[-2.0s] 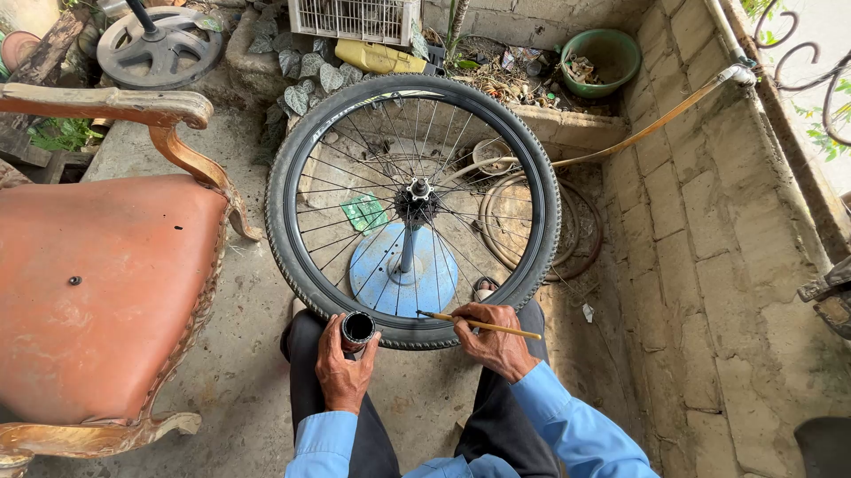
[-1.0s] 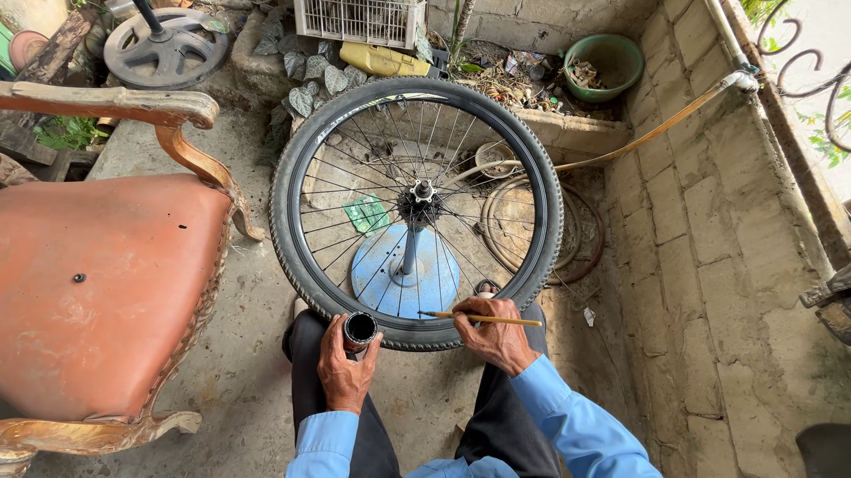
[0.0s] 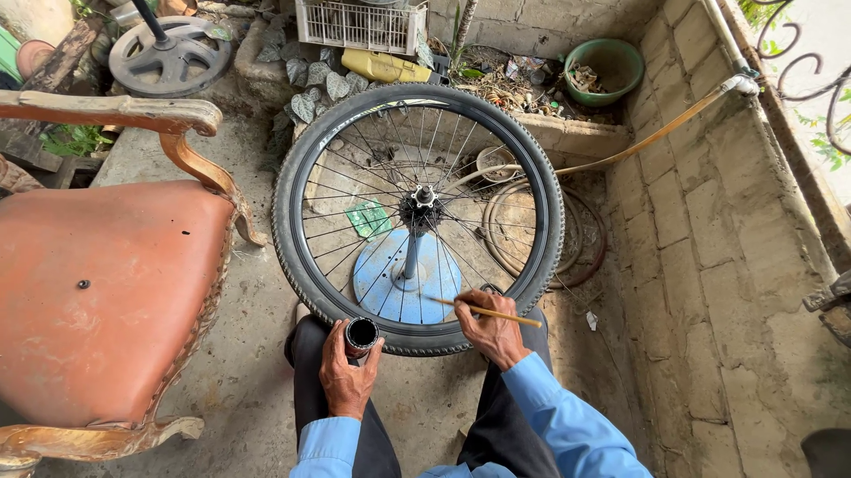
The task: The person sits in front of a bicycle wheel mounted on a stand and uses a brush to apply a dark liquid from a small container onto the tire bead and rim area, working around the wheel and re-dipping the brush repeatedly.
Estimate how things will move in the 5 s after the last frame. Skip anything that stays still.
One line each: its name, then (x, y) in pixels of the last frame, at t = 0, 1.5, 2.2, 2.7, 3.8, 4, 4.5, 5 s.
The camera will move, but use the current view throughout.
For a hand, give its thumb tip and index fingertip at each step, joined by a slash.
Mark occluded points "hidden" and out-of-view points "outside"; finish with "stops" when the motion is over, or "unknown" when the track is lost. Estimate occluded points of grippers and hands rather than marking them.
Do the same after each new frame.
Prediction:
wooden-handled paintbrush: (481, 311) (461, 288) (471, 337) (486, 307) (484, 293) (488, 312) (489, 303) (494, 317)
right hand: (460, 301)/(457, 298) (443, 273)/(443, 266) (453, 327)/(450, 320) (468, 292)/(467, 285) (466, 280)/(467, 272) (469, 299)/(468, 291) (471, 291)/(470, 283) (476, 305)/(473, 299)

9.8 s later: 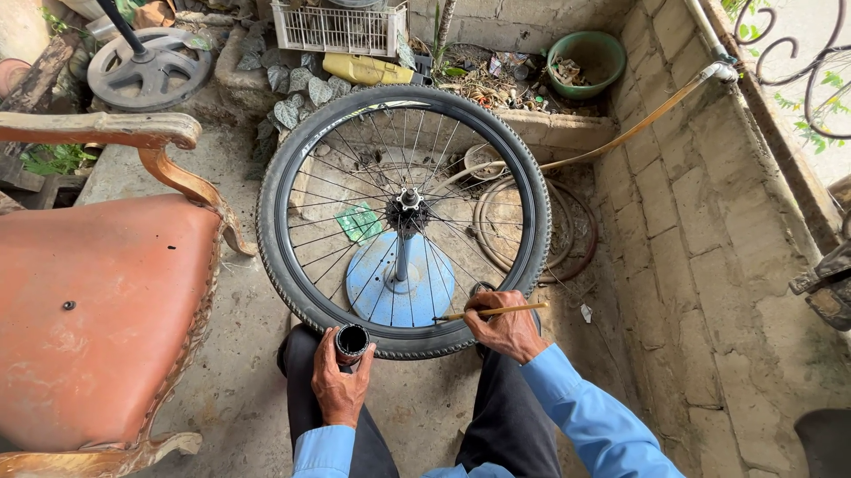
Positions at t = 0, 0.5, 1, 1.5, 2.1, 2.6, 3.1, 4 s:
wooden-handled paintbrush: (491, 312) (487, 300) (470, 324) (467, 305) (502, 286) (481, 271) (550, 279) (566, 248)
small open container of dark liquid: (351, 344) (351, 342) (352, 342) (352, 343) (351, 343) (350, 343) (350, 346) (321, 381)
left hand: (371, 346)/(336, 328) (371, 346)/(335, 328) (371, 346)/(336, 328) (372, 344)/(336, 327) (372, 345)/(335, 328) (370, 345)/(334, 329) (369, 348)/(333, 331) (344, 379)/(305, 362)
right hand: (472, 312)/(469, 311) (467, 297)/(463, 293) (453, 323)/(447, 319) (446, 300)/(444, 295) (481, 274)/(481, 264) (463, 264)/(462, 254) (538, 260)/(539, 242) (542, 229)/(553, 221)

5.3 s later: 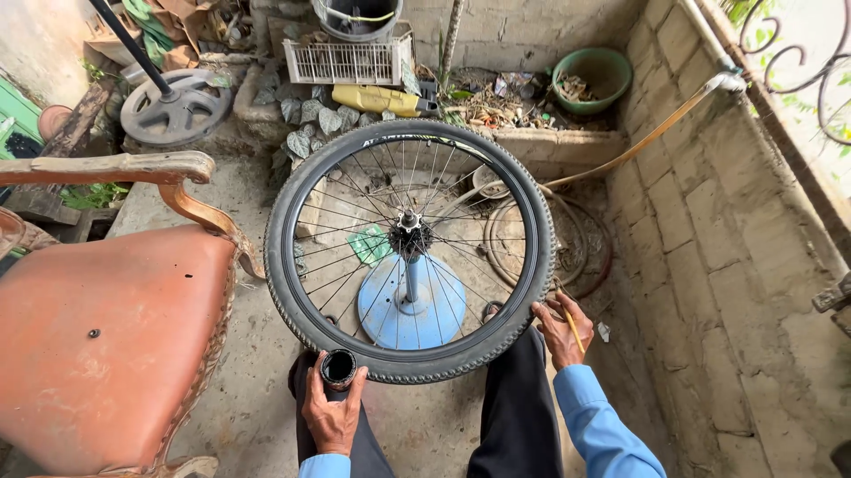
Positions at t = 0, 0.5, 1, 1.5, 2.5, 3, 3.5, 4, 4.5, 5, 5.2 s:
wooden-handled paintbrush: (569, 320) (589, 316) (488, 341) (468, 339) (444, 350) (449, 347) (503, 349) (481, 292) (470, 331) (467, 330) (474, 320)
small open container of dark liquid: (338, 370) (359, 369) (372, 367) (383, 365) (385, 364) (383, 366) (379, 369) (371, 372) stops
left hand: (360, 369)/(323, 355) (382, 373)/(345, 353) (392, 369)/(357, 350) (401, 371)/(366, 350) (402, 371)/(367, 349) (401, 371)/(368, 349) (397, 373)/(363, 353) (389, 378)/(356, 358) stops
right hand: (533, 300)/(557, 285) (579, 289)/(581, 269) (448, 344)/(444, 344) (432, 342)/(432, 341) (422, 360)/(412, 352) (425, 358)/(418, 350) (475, 350)/(465, 340) (455, 283)/(456, 275) (448, 326)/(441, 322) (445, 324)/(440, 317) (450, 314)/(448, 306)

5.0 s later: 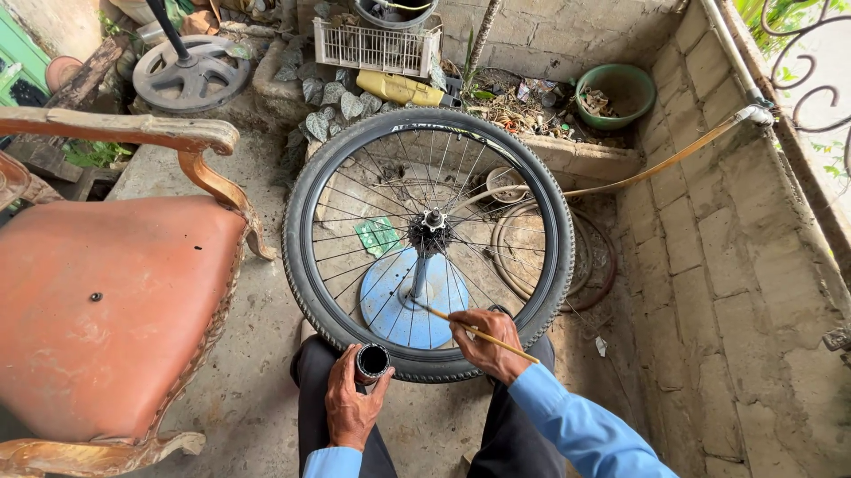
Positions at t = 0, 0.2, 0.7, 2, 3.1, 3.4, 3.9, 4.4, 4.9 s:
wooden-handled paintbrush: (476, 332) (483, 323) (474, 342) (479, 348) (483, 333) (475, 344) (473, 342) (481, 325) (479, 305)
right hand: (454, 324)/(449, 316) (460, 314)/(457, 306) (457, 335)/(454, 325) (458, 345)/(450, 336) (464, 328)/(457, 325) (456, 345)/(448, 339) (454, 345)/(447, 340) (458, 321)/(453, 316) (457, 299)/(453, 295)

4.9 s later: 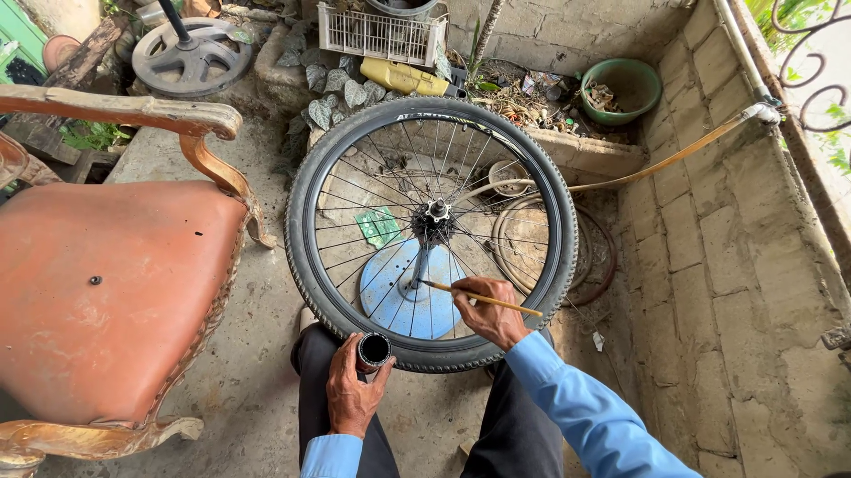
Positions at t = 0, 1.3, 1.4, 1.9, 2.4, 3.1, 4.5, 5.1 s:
wooden-handled paintbrush: (480, 297) (449, 328) (446, 331) (440, 322) (438, 320) (456, 320) (474, 294) (469, 285)
right hand: (458, 290)/(453, 287) (428, 329)/(424, 325) (428, 332)/(423, 328) (421, 326)/(420, 323) (419, 323)/(419, 321) (431, 310)/(427, 310) (453, 286)/(450, 284) (451, 275)/(448, 275)

